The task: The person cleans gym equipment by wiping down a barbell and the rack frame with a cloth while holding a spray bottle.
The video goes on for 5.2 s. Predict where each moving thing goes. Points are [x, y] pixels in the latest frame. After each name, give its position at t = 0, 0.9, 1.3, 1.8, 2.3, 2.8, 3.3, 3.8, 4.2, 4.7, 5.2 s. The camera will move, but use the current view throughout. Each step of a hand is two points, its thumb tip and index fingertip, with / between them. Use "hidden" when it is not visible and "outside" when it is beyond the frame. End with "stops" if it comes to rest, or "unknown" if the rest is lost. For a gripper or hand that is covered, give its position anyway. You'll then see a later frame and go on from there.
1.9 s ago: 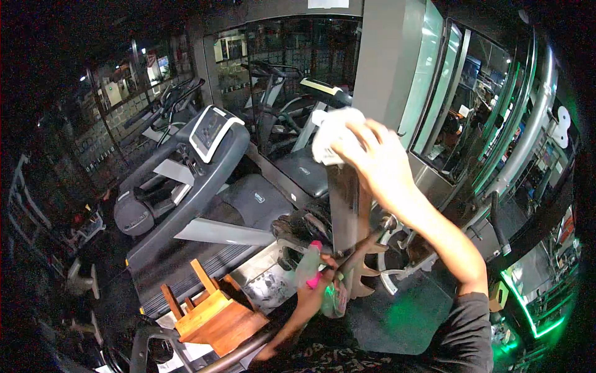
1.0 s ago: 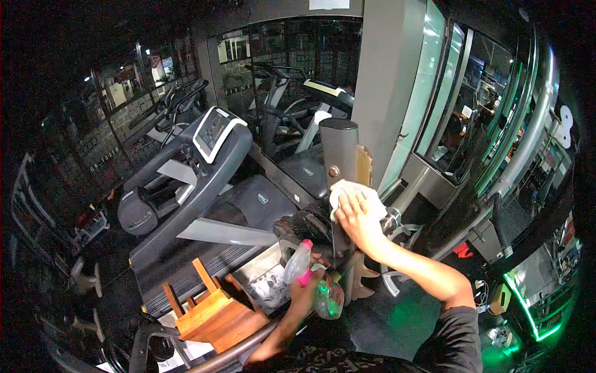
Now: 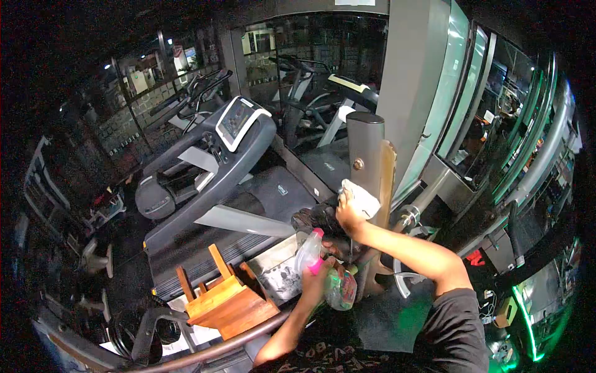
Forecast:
white cleaning cloth: [359, 199] [358, 187] [337, 126] [349, 123] [339, 119] [370, 219] [379, 174] [357, 205] [359, 179] [349, 223] [357, 142]
clear spray bottle with pink nozzle: [325, 271] [331, 271] [335, 270] [334, 270] [335, 270] [330, 273] [317, 279] [314, 279] [320, 278] [314, 277] [321, 276]
left hand: [332, 256]/[328, 246] [335, 256]/[331, 245] [340, 259]/[339, 245] [338, 257]/[334, 244] [341, 257]/[337, 245] [336, 261]/[332, 247] [334, 275]/[329, 259] [332, 274]/[325, 259] [340, 275]/[333, 260] [334, 273]/[327, 259] [339, 274]/[332, 257]
right hand: [342, 217]/[343, 205] [357, 205]/[356, 199] [343, 149]/[338, 140] [356, 136]/[348, 129] [348, 115]/[349, 111] [374, 229]/[370, 219] [379, 193]/[376, 179] [369, 210]/[362, 197] [343, 189]/[343, 181] [340, 228]/[343, 224] [344, 156]/[349, 152]

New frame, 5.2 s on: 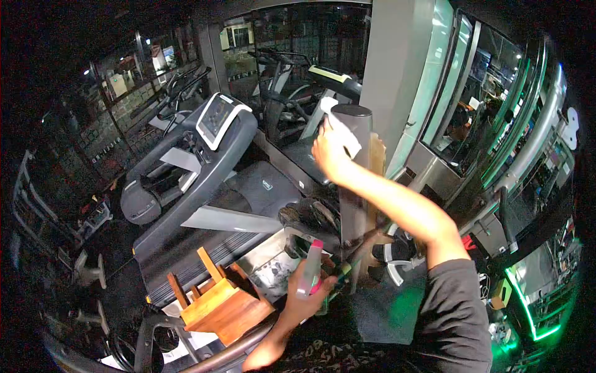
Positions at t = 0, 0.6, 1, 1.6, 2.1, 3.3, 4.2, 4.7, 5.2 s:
white cleaning cloth: [343, 135] [325, 185] [345, 220] [356, 212] [354, 111] [368, 119] [395, 241] [377, 243] [362, 267]
clear spray bottle with pink nozzle: [315, 279] [303, 282] [305, 280] [306, 283] [312, 285] [384, 305] [413, 336] [413, 353] [415, 327]
left hand: [333, 276]/[325, 259] [325, 278]/[318, 260] [325, 280]/[315, 260] [328, 281]/[318, 260] [336, 281]/[324, 263] [388, 294]/[371, 285] [417, 325]/[400, 315] [415, 342]/[399, 335] [416, 316]/[396, 312]
right hand: [331, 150]/[335, 146] [312, 201]/[313, 197] [338, 232]/[340, 231] [340, 223]/[342, 220] [368, 116]/[366, 101] [365, 100]/[353, 96] [400, 240]/[395, 233] [376, 255]/[369, 248] [366, 242]/[358, 249]

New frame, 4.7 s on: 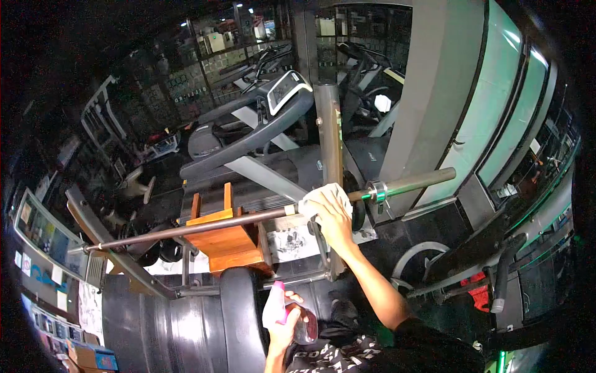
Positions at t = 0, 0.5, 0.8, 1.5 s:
white cleaning cloth: [324, 201] [315, 226] [326, 226] [348, 201]
clear spray bottle with pink nozzle: [288, 315] [303, 288] [309, 276] [323, 260]
left hand: [299, 308]/[285, 283] [313, 281]/[293, 258] [319, 267]/[300, 246] [329, 251]/[303, 237]
right hand: [321, 213]/[313, 200] [330, 207]/[318, 209] [340, 209]/[326, 213] [346, 198]/[333, 187]

